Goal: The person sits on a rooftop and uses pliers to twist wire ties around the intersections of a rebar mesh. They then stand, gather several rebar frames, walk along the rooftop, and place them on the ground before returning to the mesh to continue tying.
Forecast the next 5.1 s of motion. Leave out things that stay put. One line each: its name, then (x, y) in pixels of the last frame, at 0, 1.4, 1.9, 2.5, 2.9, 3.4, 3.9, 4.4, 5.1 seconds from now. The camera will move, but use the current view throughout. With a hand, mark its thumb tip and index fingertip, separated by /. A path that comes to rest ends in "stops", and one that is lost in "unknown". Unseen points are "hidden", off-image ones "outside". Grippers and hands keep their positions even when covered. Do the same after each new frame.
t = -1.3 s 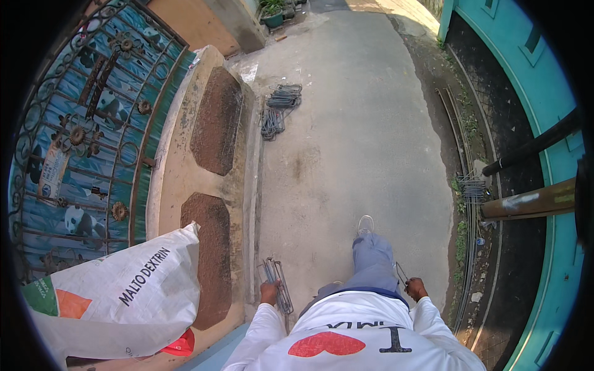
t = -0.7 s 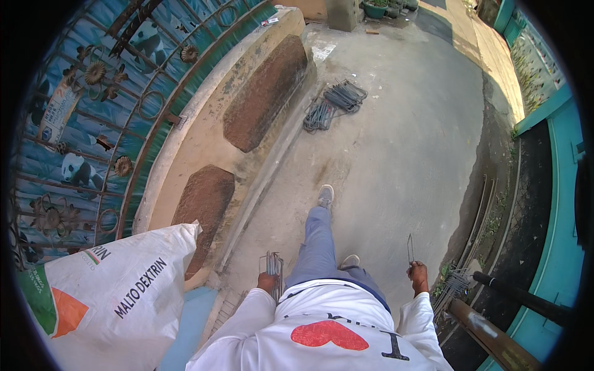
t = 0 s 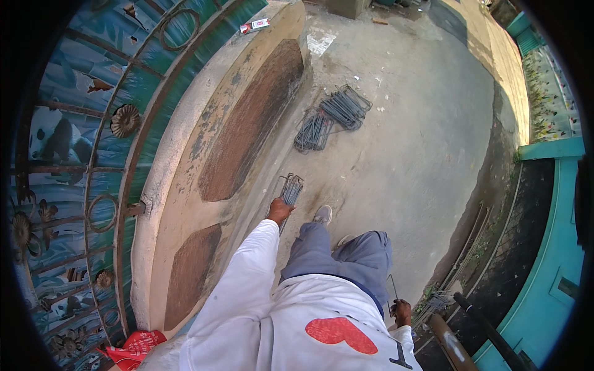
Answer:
bundle of rectangular rebar stirrups: (290, 194) (301, 136) (305, 133) (305, 133) (305, 133) (305, 133) (305, 133) hidden hidden
single rectangular rebar stirrup: (394, 293) (405, 241) (396, 235) (367, 156) (316, 136) (269, 202) (342, 282) (382, 316) (388, 311)
left hand: (294, 206)/(287, 206) (314, 135)/(304, 135) (302, 128)/(291, 125) (342, 145)/(341, 157) (323, 132)/(323, 141) (279, 192)/(285, 207) (341, 274)/(350, 274) (381, 312)/(390, 306) (382, 316)/(388, 303)
right hand: (398, 300)/(394, 300) (415, 246)/(410, 252) (408, 238)/(403, 245) (376, 167)/(374, 173) (337, 147)/(337, 142) (417, 160)/(417, 162) (363, 110)/(364, 113) (295, 223)/(298, 221) (268, 272)/(270, 269)

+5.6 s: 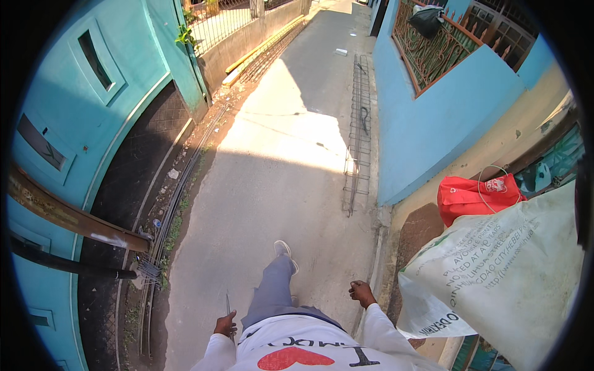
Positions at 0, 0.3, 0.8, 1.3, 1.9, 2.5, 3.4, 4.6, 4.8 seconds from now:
single rectangular rebar stirrup: (228, 313) (238, 262) (287, 155) (247, 162) (277, 131) (312, 71) (328, 57) (307, 73) (307, 73)
left hand: (234, 313)/(231, 319) (248, 259)/(241, 267) (298, 147)/(286, 161) (258, 161)/(248, 167) (280, 130)/(280, 134) (313, 72)/(315, 73) (332, 58)/(328, 60) (311, 75)/(309, 79) (312, 74)/(308, 78)
right hand: (350, 284)/(348, 285) (359, 288)/(358, 291) (336, 285)/(338, 286) (364, 192)/(360, 195) (367, 167)/(365, 171) (368, 131)/(368, 134) (361, 97)/(359, 98) (360, 119)/(361, 118) (359, 118)/(360, 118)

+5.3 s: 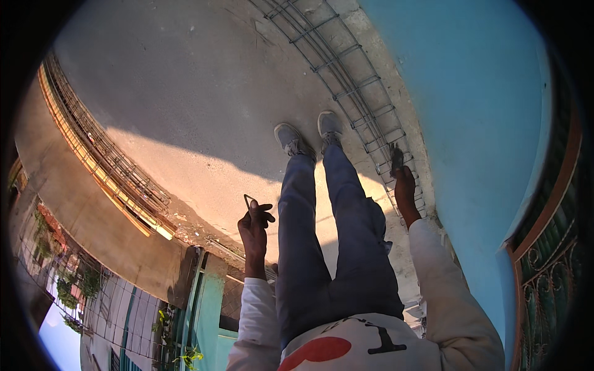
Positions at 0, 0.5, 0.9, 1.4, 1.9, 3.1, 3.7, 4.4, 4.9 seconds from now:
single rectangular rebar stirrup: (252, 208) (305, 279) (301, 319) (295, 370) (317, 347) (330, 322) (277, 252) (235, 152) (334, 162)
looped bundle of dark tie wire: (396, 160) (328, 252) outside outside outside (288, 361) (239, 266) (221, 150) (466, 104)
left hand: (255, 202)/(271, 207) (354, 279)/(352, 252) outside/(302, 358) outside/(341, 361) (326, 358)/(343, 324) (301, 325)/(313, 294) (256, 228)/(263, 217) (287, 138)/(270, 141) (455, 175)/(432, 135)
right hand: (397, 169)/(396, 171) (357, 280)/(358, 257) outside/(325, 343) (377, 367)/(366, 353) outside/(386, 360) (328, 340)/(328, 326) outside (444, 282)/(441, 284) (431, 245)/(429, 248)

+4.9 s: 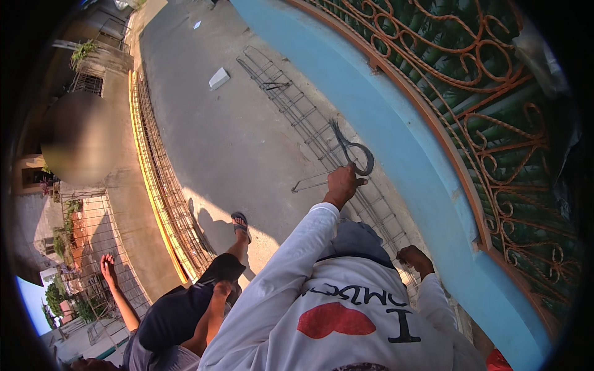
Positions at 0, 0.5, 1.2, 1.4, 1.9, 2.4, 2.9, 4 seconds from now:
single rectangular rebar stirrup: (320, 182) (312, 194) (274, 207) (257, 201) (244, 206) (267, 211) (272, 209) (275, 208)
looped bundle of dark tie wire: (353, 153) (340, 176) stops
single strand of tie wire: hidden hidden (289, 207) (280, 205) (264, 205) (257, 184) (262, 177) (264, 171)
left hand: (366, 182)/(354, 171) (316, 190)/(312, 188) (255, 192)/(261, 185) (235, 188)/(241, 181) (226, 190)/(232, 184) (257, 197)/(261, 189) (266, 196)/(270, 188) (273, 197)/(275, 189)
right hand: (398, 255)/(400, 260) (360, 204)/(361, 212) (311, 214)/(314, 215) (329, 221)/(331, 222) (333, 229)/(330, 224) (247, 171)/(245, 158) (259, 164)/(255, 149) (259, 137)/(264, 121)

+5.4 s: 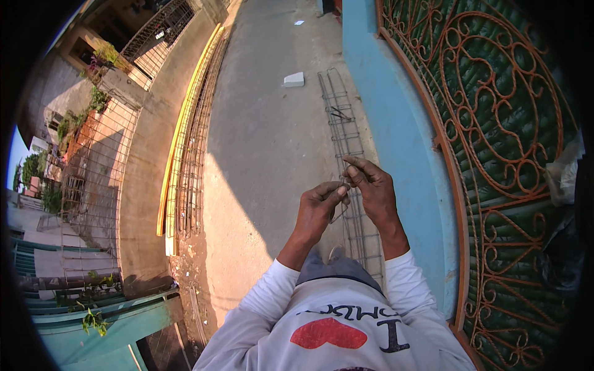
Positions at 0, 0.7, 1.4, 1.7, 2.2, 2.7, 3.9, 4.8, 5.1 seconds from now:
single rectangular rebar stirrup: (338, 206) (339, 210) (340, 212) (341, 213) (346, 212) (345, 214) (341, 222) stops
single strand of tie wire: (345, 181) (347, 185) (348, 185) (352, 186) (358, 190) (356, 191) (351, 193) stops
left hand: (344, 189)/(347, 188) (344, 194)/(348, 195) (349, 197)/(352, 197) (351, 198)/(353, 200) (352, 195)/(357, 194) (352, 195)/(356, 196) (343, 195)/(349, 199) stops
right hand: (350, 169)/(346, 158) (352, 171)/(349, 173) (355, 181)/(356, 174) (358, 178)/(360, 172) (367, 174)/(361, 173) (365, 173)/(360, 178) (358, 183)/(361, 179) (368, 180)/(361, 180) (363, 179)/(358, 181)

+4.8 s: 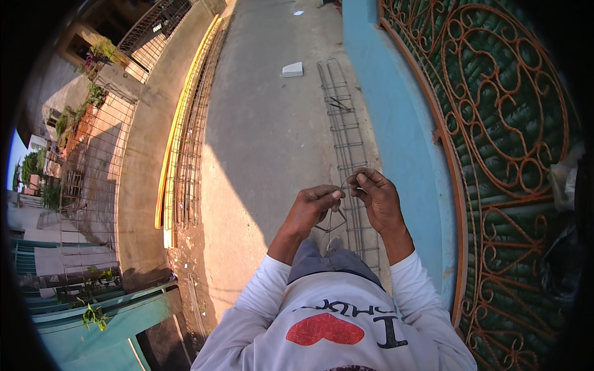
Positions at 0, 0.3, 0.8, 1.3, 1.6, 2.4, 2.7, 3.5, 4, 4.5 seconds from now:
single rectangular rebar stirrup: (330, 214) (333, 212) (340, 216) (335, 212) (334, 204) (332, 206) (332, 210) (292, 165) (233, 118) (274, 67)
single strand of tie wire: (345, 187) (345, 187) (345, 187) (353, 184) (358, 184) (357, 190) (351, 191) (311, 157) hidden hidden
left hand: (338, 193)/(343, 195) (339, 190)/(343, 192) (340, 190)/(347, 192) (344, 192)/(348, 194) (345, 190)/(349, 192) (347, 199)/(349, 199) (346, 198)/(347, 201) (306, 158)/(310, 157) (238, 111)/(240, 109) (278, 55)/(277, 51)
right hand: (363, 174)/(356, 173) (358, 172)/(354, 174) (356, 174)/(355, 177) (359, 176)/(363, 175) (362, 177)/(371, 162) (363, 185)/(363, 191) (362, 188)/(363, 180) (314, 154)/(319, 162) (330, 113)/(334, 121) (320, 130)/(321, 137)

